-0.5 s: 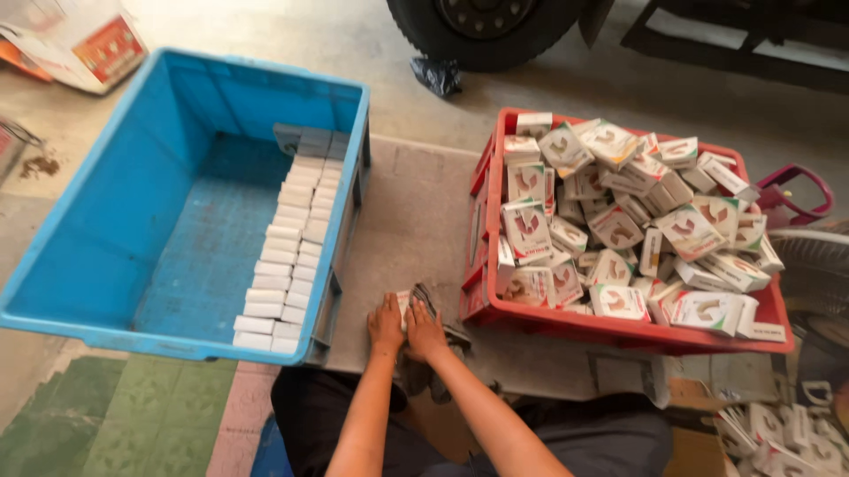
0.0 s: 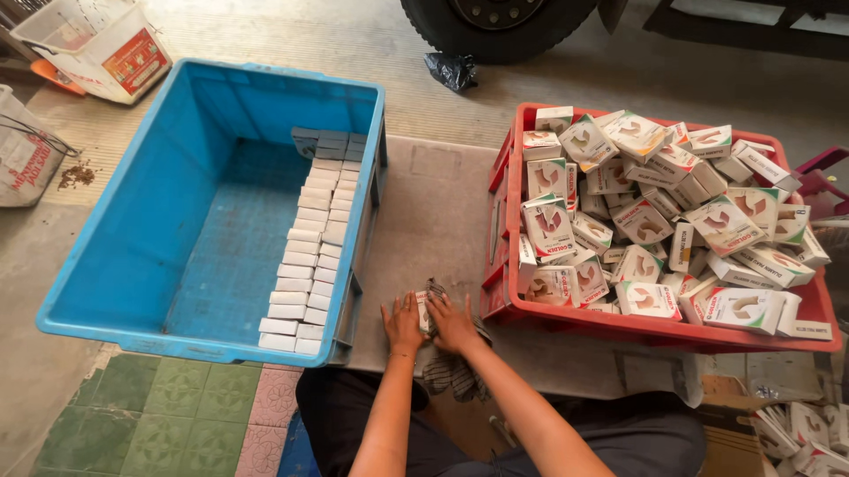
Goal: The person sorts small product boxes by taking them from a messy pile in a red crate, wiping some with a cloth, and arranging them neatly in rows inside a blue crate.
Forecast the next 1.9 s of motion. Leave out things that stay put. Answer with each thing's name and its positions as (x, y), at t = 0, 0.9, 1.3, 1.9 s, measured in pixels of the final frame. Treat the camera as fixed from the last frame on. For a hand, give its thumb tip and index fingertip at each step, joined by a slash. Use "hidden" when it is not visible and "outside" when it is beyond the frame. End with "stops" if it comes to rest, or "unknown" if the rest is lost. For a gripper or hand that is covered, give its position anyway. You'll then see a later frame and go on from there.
right hand: (438, 341)/(426, 300) (422, 329)/(423, 315) (426, 323)/(424, 319) (437, 339)/(422, 307)

